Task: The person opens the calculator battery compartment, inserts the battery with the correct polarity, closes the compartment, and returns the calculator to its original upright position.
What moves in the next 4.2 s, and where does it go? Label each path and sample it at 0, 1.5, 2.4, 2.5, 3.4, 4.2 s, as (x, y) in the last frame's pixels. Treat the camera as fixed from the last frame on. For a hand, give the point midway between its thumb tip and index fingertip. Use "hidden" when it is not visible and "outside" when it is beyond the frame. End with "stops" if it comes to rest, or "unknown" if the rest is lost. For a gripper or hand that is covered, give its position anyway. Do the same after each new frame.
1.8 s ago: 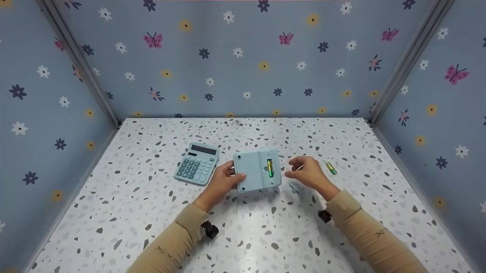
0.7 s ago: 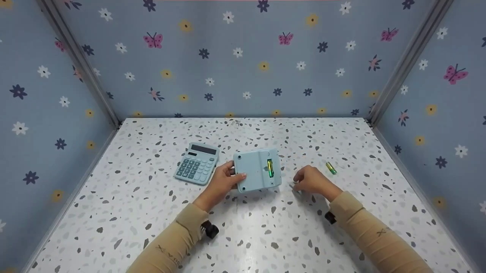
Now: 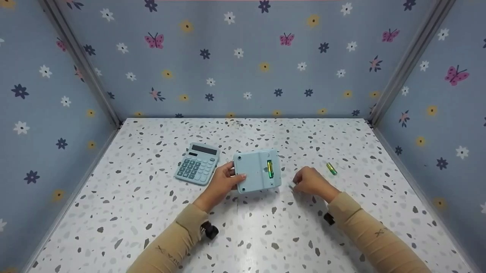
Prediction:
small light blue battery cover: (292, 185) (286, 162) (279, 163) (277, 163) (274, 165) (273, 166)
right hand: (287, 183) (282, 159) (274, 159) (273, 160) (268, 162) (267, 162)

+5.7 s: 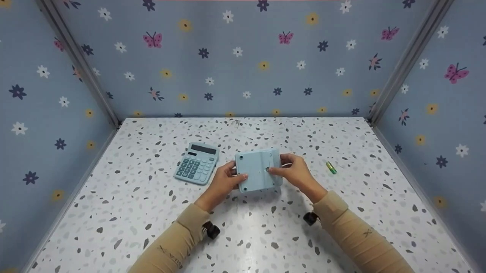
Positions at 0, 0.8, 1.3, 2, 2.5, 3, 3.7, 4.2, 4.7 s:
light blue calculator: (259, 170) (259, 170) (259, 172) (259, 174) (264, 174) (268, 174) (270, 170) (269, 170) (267, 166)
left hand: (242, 164) (243, 164) (244, 164) (247, 169) (251, 175) (254, 178) (249, 171) stops
right hand: (267, 160) (269, 160) (269, 159) (272, 154) (276, 158) (279, 159) (282, 153) (280, 150) (279, 147)

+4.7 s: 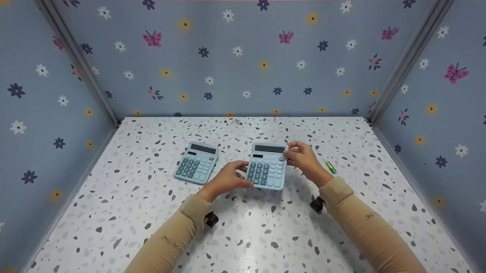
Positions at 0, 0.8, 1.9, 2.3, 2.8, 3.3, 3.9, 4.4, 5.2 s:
light blue calculator: (267, 166) (268, 155) (276, 154) (277, 156) (277, 158) stops
left hand: (247, 171) (249, 163) (259, 162) (260, 164) (260, 167) (260, 169) (260, 169) (255, 160) (244, 154)
right hand: (279, 147) (280, 139) (288, 143) (288, 145) (288, 149) (288, 151) (288, 150) (287, 143) (275, 141)

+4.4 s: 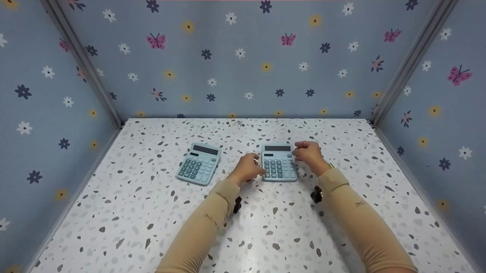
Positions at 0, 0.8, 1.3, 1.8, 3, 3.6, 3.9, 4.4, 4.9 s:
left hand: (257, 161) (246, 155) (235, 153) (226, 152) (195, 149) (184, 151) (180, 153) stops
right hand: (289, 144) (277, 142) (268, 145) (260, 148) (238, 158) (228, 163) (225, 164) (217, 165) (211, 166)

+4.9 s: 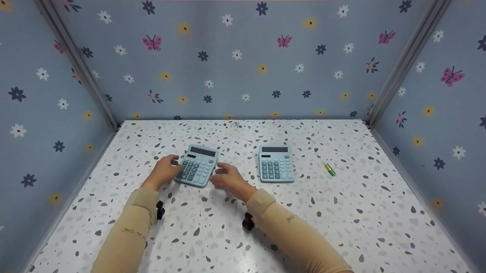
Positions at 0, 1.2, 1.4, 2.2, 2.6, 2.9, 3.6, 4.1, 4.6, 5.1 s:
light blue calculator: (197, 166) (200, 170) (201, 170) (212, 159) (219, 157) (222, 156) (229, 157) (237, 161) (245, 169) (250, 178)
left hand: (175, 157) (176, 163) (177, 163) (191, 154) (197, 150) (200, 150) (207, 150) (214, 152) (223, 158) (230, 165)
right hand: (208, 168) (209, 171) (210, 171) (223, 159) (229, 157) (233, 156) (241, 157) (250, 157) (256, 155) (260, 159)

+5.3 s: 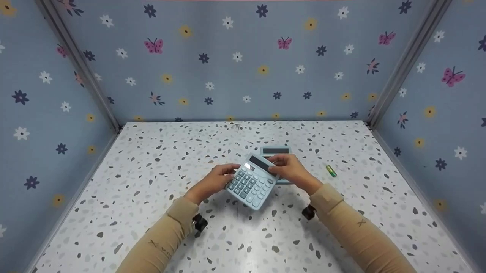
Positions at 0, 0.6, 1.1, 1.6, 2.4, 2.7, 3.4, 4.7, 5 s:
light blue calculator: (253, 181) (258, 182) (261, 179) (261, 179) (255, 170) (255, 169) (256, 169) (256, 175) (256, 174)
left hand: (233, 168) (237, 170) (241, 180) (241, 181) (236, 171) (236, 168) stops
right hand: (262, 162) (266, 162) (270, 162) (269, 163) (269, 158) (271, 162) (272, 159) (268, 156) (266, 157)

